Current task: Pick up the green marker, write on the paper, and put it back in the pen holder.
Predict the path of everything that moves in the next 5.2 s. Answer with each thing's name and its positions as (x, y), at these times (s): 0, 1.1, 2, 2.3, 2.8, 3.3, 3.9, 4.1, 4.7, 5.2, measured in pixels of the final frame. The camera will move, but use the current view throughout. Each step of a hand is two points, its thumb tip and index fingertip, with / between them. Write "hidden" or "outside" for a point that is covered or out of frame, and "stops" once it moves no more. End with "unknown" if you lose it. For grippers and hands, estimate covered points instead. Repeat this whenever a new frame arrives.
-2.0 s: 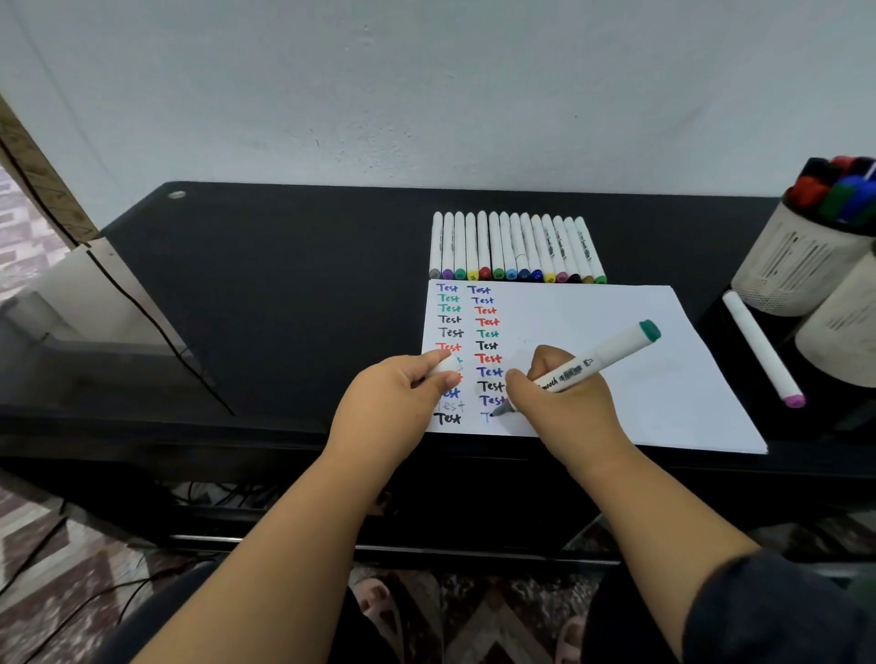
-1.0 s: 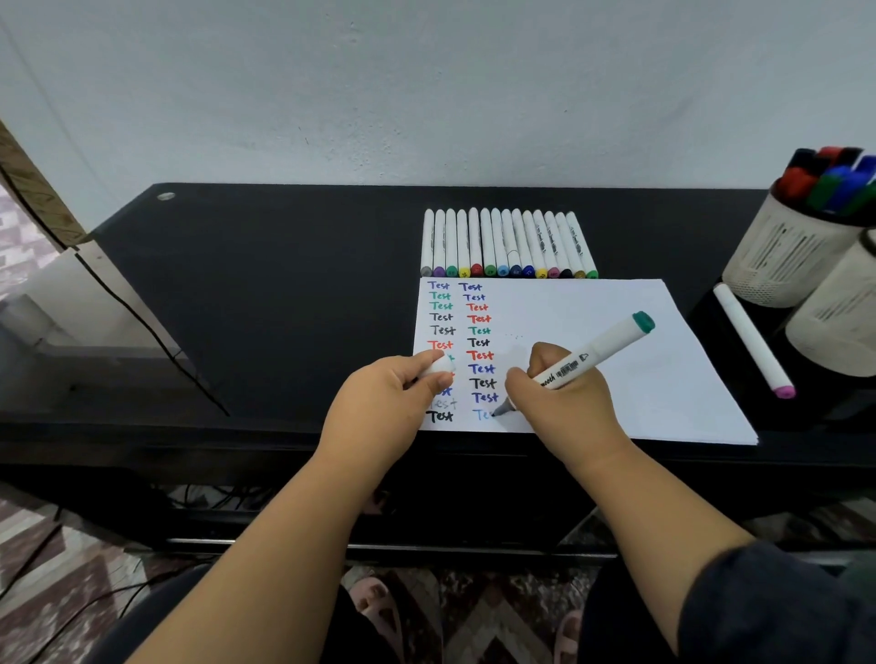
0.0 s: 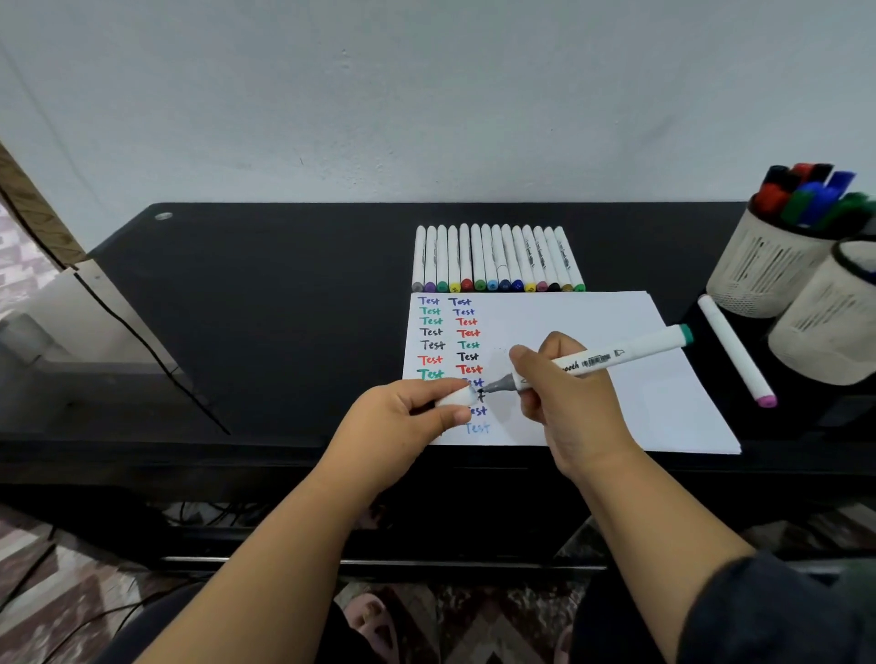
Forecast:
white marker with teal-green end: (591, 360) (548, 364) (716, 258) outside outside (875, 229) outside outside outside outside
left hand: (468, 405)/(470, 374) (476, 392)/(478, 368) (632, 278)/(617, 251) (649, 300)/(622, 282) (614, 333)/(588, 301) (612, 333)/(587, 301) (611, 335)/(586, 302) (613, 337)/(588, 304) (546, 334)/(535, 305) (549, 330)/(543, 295)
right hand: (512, 344)/(544, 371) (492, 344)/(520, 371) (708, 271)/(704, 249) outside outside (851, 236)/(873, 225) (863, 231)/(874, 217) outside/(875, 211) (781, 274)/(795, 257) (625, 276)/(598, 244)

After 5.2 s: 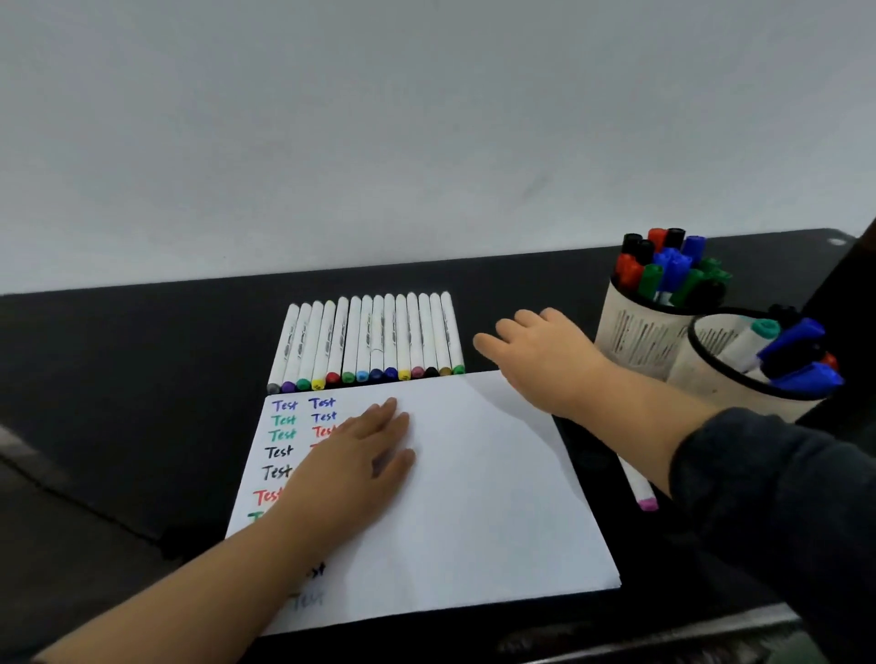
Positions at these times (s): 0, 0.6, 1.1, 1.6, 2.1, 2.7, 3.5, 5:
white marker with bright green end: (453, 333) (454, 328) (497, 324) (480, 412) (374, 489) (387, 499) (389, 488) (445, 375)
white marker cap: hidden hidden (462, 323) (411, 469) (296, 555) (293, 555) (298, 545) (276, 440)
left hand: (412, 437)/(410, 390) (412, 438)/(412, 389) (412, 441)/(408, 393) (413, 471)/(414, 444) (302, 560)/(304, 505) (300, 556)/(300, 493) (296, 550)/(310, 504) (282, 441)/(269, 401)
right hand: (497, 359)/(465, 325) (476, 354)/(443, 342) (509, 327)/(520, 323) (524, 373)/(520, 386) (345, 472)/(341, 496) (331, 493)/(329, 518) (339, 483)/(352, 519) (363, 376)/(378, 389)

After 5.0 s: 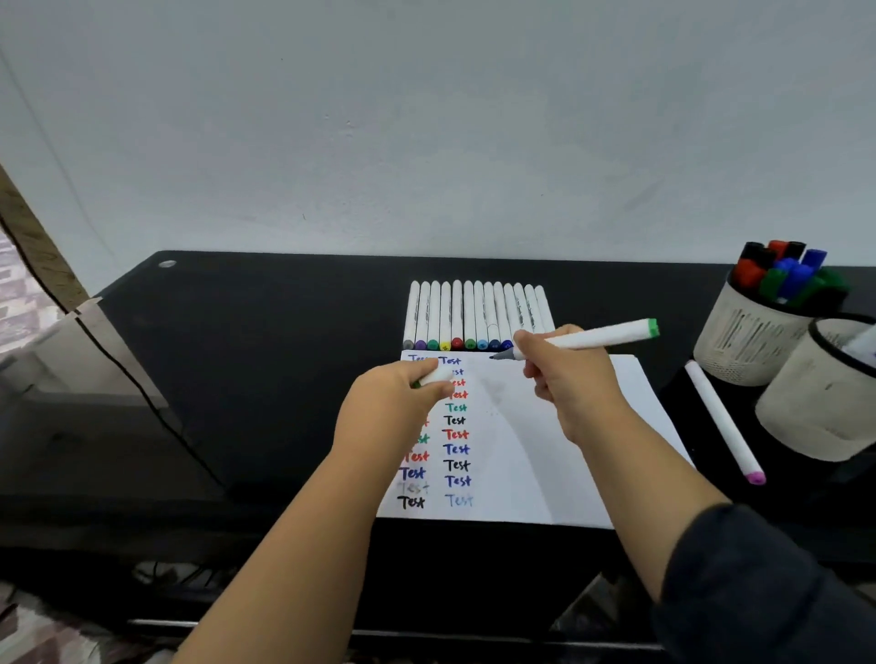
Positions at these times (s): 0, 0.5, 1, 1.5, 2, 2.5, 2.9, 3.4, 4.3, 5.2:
white marker with bright green end: (580, 341) (539, 332) (531, 337) (539, 337) (545, 336) (548, 336) (559, 333) (563, 341) (529, 366) (510, 351)
left hand: (449, 373)/(430, 344) (436, 361)/(424, 340) (442, 363)/(430, 343) (439, 361)/(429, 341) (445, 365)/(435, 343) (444, 365)/(434, 343) (446, 367)/(435, 345) (462, 381)/(459, 361) (467, 388)/(466, 375) (465, 378)/(467, 378)
right hand: (515, 332)/(529, 342) (502, 326)/(514, 338) (490, 326)/(503, 340) (501, 335)/(517, 343) (509, 335)/(522, 343) (516, 338)/(530, 343) (524, 335)/(540, 341) (519, 340)/(525, 343) (476, 354)/(501, 368) (531, 344)/(555, 332)

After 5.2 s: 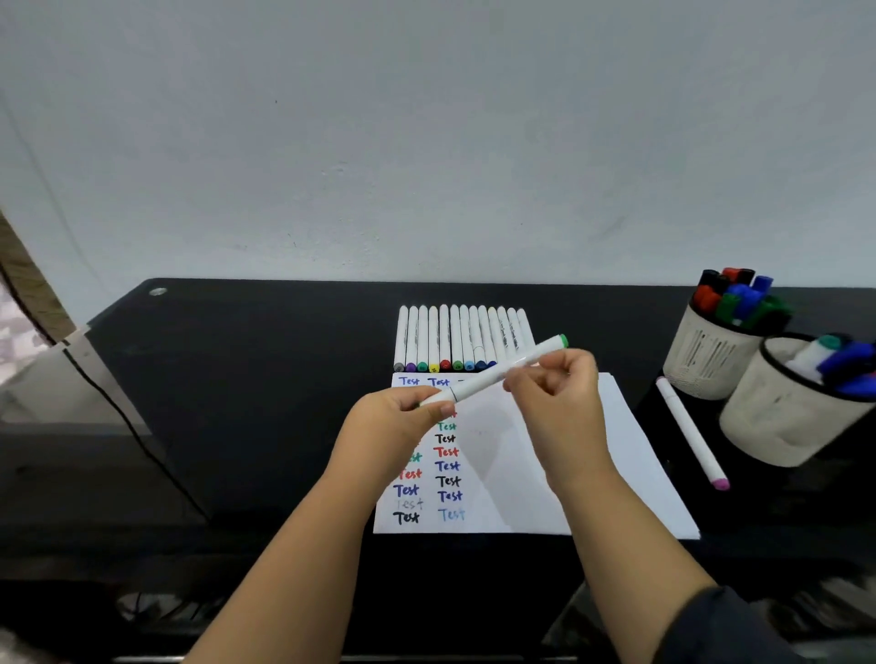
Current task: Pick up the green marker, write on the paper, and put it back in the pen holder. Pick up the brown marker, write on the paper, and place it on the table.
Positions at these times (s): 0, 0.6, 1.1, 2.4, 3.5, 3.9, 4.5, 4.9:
white marker with bright green end: (495, 372) (657, 348) (850, 357) (793, 344) (831, 371) stops
white marker with brown end: (527, 330) (527, 330) (527, 330) (527, 330) (527, 330) (527, 330) (541, 338) (562, 328)
left hand: (455, 398)/(457, 398) (568, 351)/(565, 354) (566, 411)/(538, 378) (561, 416)/(537, 382) (510, 404)/(498, 369) stops
right hand: (514, 366)/(535, 355) (657, 353)/(651, 336) (834, 355)/(839, 343) (794, 330)/(795, 310) (554, 351)/(550, 348) (555, 359)/(525, 345) (553, 354)/(532, 341) (568, 339)/(563, 321)

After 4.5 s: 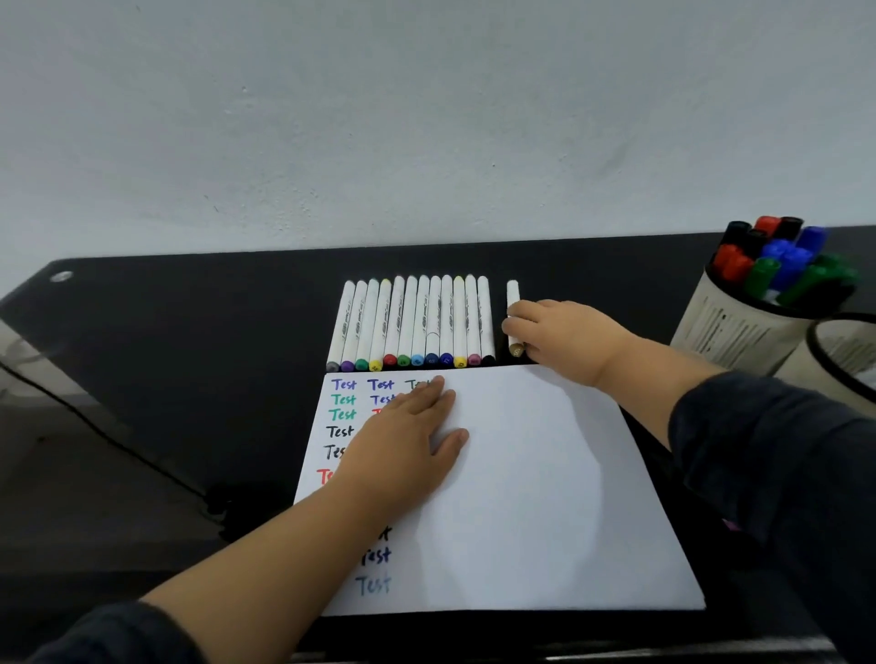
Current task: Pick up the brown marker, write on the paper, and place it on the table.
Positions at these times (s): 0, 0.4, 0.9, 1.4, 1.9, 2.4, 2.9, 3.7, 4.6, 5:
white marker with brown end: (515, 318) (534, 315) (478, 414) (439, 448) (458, 445) (467, 455) (527, 431) (488, 348) (481, 358) (487, 358)
white marker cap: hidden (502, 305) (401, 439) (358, 485) (379, 481) (378, 489) (330, 477) (342, 408) (354, 415) (354, 415)
left hand: (465, 418)/(455, 368) (466, 420)/(453, 368) (397, 448)/(387, 401) (366, 487)/(360, 438) (377, 483)/(381, 445) (371, 478)/(378, 433) (325, 479)/(337, 441) (343, 409)/(336, 374) (356, 415)/(351, 379) (355, 417)/(351, 381)
right hand: (527, 340)/(502, 323) (538, 331)/(530, 308) (535, 408)/(533, 392) (396, 429)/(395, 462) (407, 428)/(403, 464) (416, 438)/(419, 464) (464, 417)/(481, 435) (436, 345)/(449, 362) (438, 364)/(456, 379) (447, 360)/(457, 378)

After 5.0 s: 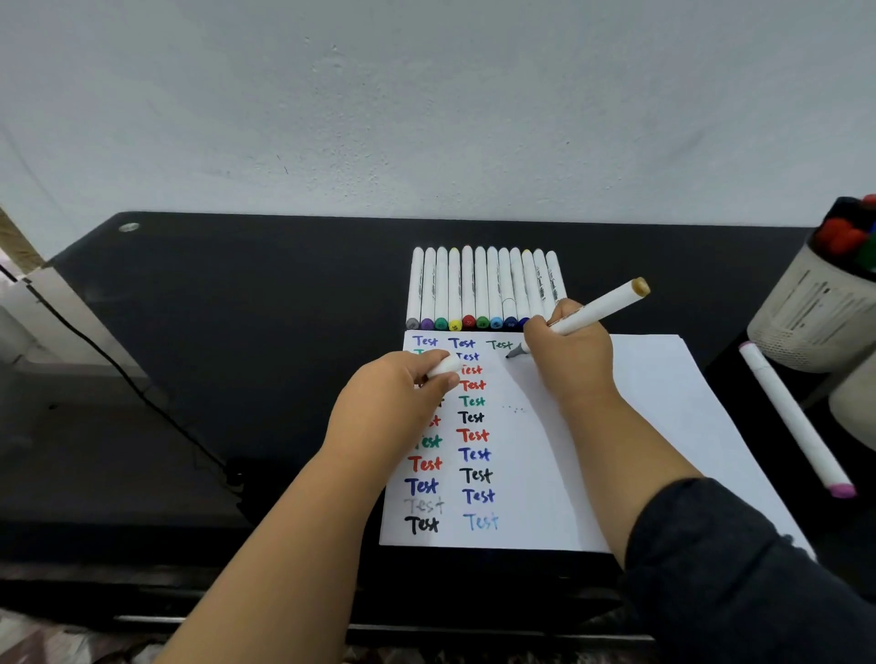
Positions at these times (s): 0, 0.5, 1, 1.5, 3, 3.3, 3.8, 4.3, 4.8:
white marker with brown end: (582, 318) (584, 317) (593, 315) (617, 321) (571, 359) (527, 379) (606, 369) (756, 390) (759, 399)
white marker cap: (446, 366) (446, 366) (444, 366) (478, 382) (482, 398) (445, 391) (522, 355) (721, 354) (744, 365)
left hand: (452, 365)/(440, 334) (453, 364)/(441, 335) (453, 365)/(442, 336) (492, 386)/(486, 357) (484, 400)/(492, 368) (449, 385)/(453, 349) (503, 398)/(480, 340) (517, 418)/(489, 371) (514, 419)/(488, 373)
right hand: (537, 320)/(555, 334) (542, 322)/(559, 334) (549, 320)/(565, 332) (552, 320)/(564, 327) (520, 339)/(529, 365) (564, 343)/(581, 362) (616, 361)/(615, 362) (794, 414)/(796, 410) (774, 426)/(768, 388)

